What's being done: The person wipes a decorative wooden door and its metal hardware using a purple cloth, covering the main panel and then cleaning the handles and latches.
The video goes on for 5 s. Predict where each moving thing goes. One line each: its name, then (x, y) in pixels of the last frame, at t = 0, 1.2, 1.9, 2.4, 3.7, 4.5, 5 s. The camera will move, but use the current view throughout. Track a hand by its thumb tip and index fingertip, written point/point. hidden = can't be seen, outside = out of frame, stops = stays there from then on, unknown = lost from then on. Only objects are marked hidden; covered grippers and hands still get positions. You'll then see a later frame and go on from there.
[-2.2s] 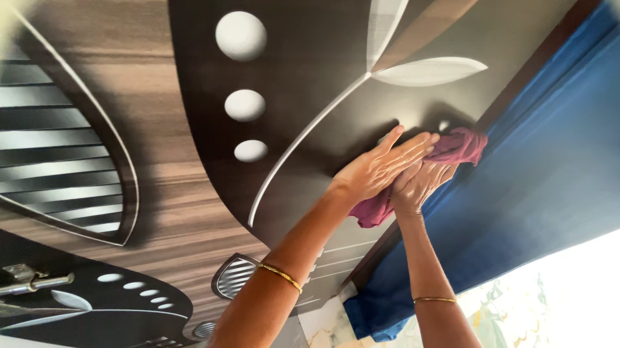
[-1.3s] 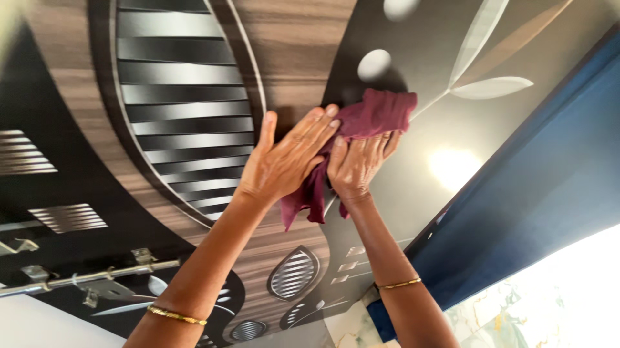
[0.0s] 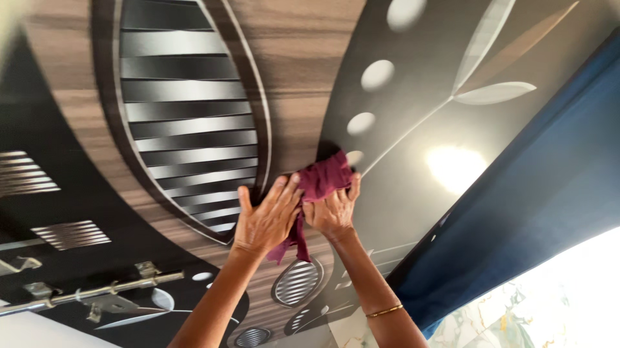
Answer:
purple cloth: (318, 184) (447, 174) (407, 213) (372, 230) (265, 210) (255, 268) (220, 281)
left hand: (298, 209)/(298, 185) (415, 194)/(437, 171) (387, 222)/(408, 205) (351, 239)/(366, 220) (250, 241)/(245, 217) (241, 305)/(246, 277) (213, 320)/(209, 291)
right hand: (305, 193)/(308, 173) (429, 180)/(438, 163) (394, 217)/(401, 211) (356, 234)/(368, 223) (251, 219)/(246, 203) (256, 279)/(247, 268) (216, 297)/(212, 285)

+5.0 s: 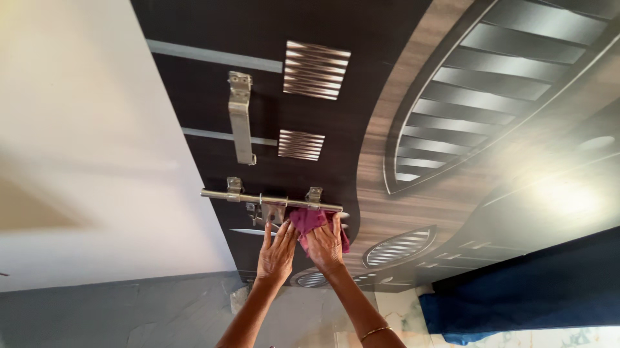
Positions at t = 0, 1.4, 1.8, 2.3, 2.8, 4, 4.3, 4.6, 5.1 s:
purple cloth: (312, 224) (353, 305) (355, 324) (291, 292) (254, 265) (234, 210) (248, 204) (245, 204) (246, 217)
left hand: (288, 253)/(296, 227) (320, 304)/(317, 274) (325, 314)/(335, 307) (281, 294)/(282, 286) (242, 269)/(248, 249) (217, 207)/(227, 190) (234, 203)/(236, 190) (234, 203)/(236, 194) (240, 210)/(244, 203)
right hand: (303, 236)/(304, 224) (369, 311)/(369, 280) (370, 332)/(373, 300) (300, 294)/(299, 275) (262, 277)/(265, 261) (245, 207)/(256, 190) (247, 208)/(264, 198) (236, 216)/(245, 201) (235, 225)/(249, 209)

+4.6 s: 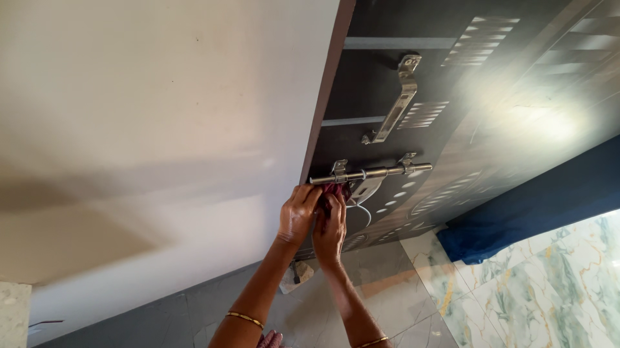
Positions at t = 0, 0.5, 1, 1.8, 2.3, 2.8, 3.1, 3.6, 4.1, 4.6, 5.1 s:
purple cloth: (329, 196) (327, 208) (313, 229) (364, 98) (350, 141) (335, 168) (331, 180) (355, 157) (393, 124) (397, 123) (378, 154)
left hand: (316, 198)/(318, 189) (318, 203)/(321, 196) (304, 217)/(309, 213) (349, 123)/(359, 92) (330, 148)/(340, 132) (322, 166)/(328, 155) (320, 169)/(323, 166) (345, 160)/(337, 145) (391, 109)/(381, 91) (392, 105)/(392, 85) (369, 141)/(367, 122)
right hand: (323, 209)/(330, 193) (318, 218)/(330, 200) (315, 230)/(324, 218) (364, 132)/(372, 105) (352, 155)/(355, 141) (343, 171)/(343, 162) (338, 178)/(341, 168) (370, 155)/(379, 150) (396, 123)/(400, 100) (394, 124)/(396, 99) (376, 150)/(378, 136)

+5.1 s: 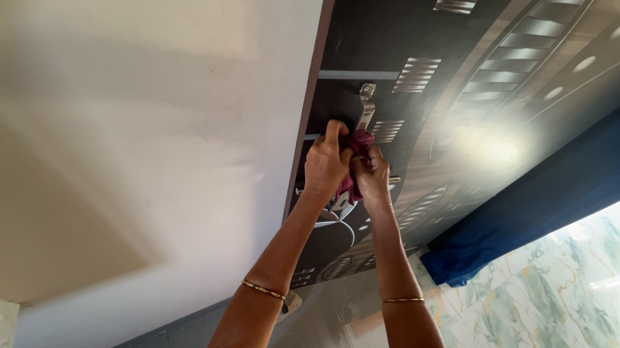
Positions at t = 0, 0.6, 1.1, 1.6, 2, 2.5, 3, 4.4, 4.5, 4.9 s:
purple cloth: (355, 159) (356, 162) (339, 201) (340, 224) (350, 229) (329, 225) (269, 132) (284, 163) (279, 165) (281, 182)
left hand: (346, 148)/(343, 131) (343, 155)/(340, 144) (318, 201)/(321, 188) (294, 209)/(313, 196) (342, 227)/(342, 211) (305, 203)/(309, 193) (308, 111)/(294, 81) (319, 149)/(331, 132) (320, 150)/(326, 141) (317, 165)/(318, 165)
right hand: (353, 157)/(354, 146) (356, 158)/(358, 152) (354, 205)/(354, 200) (386, 201)/(373, 201) (377, 198)/(366, 197) (352, 198)/(346, 199) (358, 147)/(372, 131) (357, 125)/(358, 126) stops

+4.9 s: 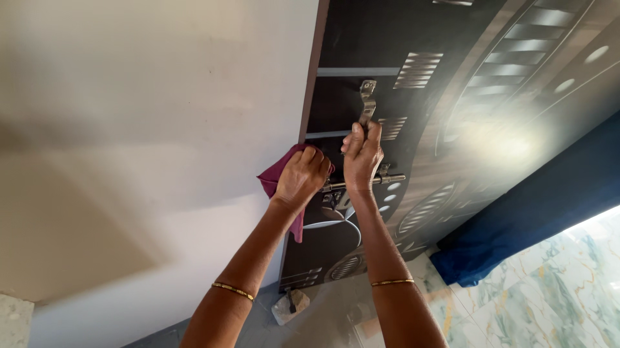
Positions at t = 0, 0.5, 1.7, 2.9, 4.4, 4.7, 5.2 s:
purple cloth: (283, 179) (283, 174) (297, 197) (307, 201) (310, 195) (307, 198) (328, 170)
left hand: (319, 161)/(320, 161) (320, 158)/(324, 151) (319, 155)/(321, 149) (327, 155)/(330, 150) (318, 150)/(326, 153) (317, 160)/(322, 162) (326, 118)/(335, 115)

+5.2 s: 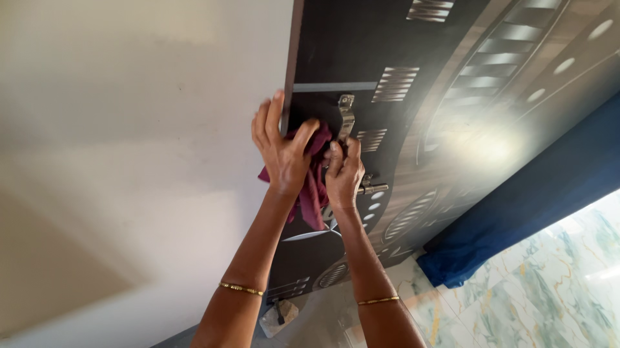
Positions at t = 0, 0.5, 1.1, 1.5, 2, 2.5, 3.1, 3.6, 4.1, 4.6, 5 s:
purple cloth: (310, 179) (300, 196) (304, 192) (326, 197) (334, 171) (330, 180) (331, 193) (328, 197) (317, 201) (304, 214) (309, 211)
left hand: (306, 127)/(314, 124) (306, 157)/(293, 150) (292, 147)/(314, 151) (308, 164)/(303, 163) (319, 136)/(325, 127) (335, 137)/(351, 117) (334, 138)/(348, 124) (331, 139)/(346, 127) (332, 140)/(348, 129) (332, 138)/(349, 130) (334, 143)/(351, 134)
right hand: (335, 142)/(340, 138) (334, 140)/(337, 139) (327, 194)/(332, 192) (365, 197)/(353, 191) (357, 137)/(348, 126) (344, 141)/(336, 136) (336, 169)/(333, 164) (335, 175)/(334, 167) (338, 174)/(339, 174) (313, 186)/(320, 181) (329, 186)/(334, 172)

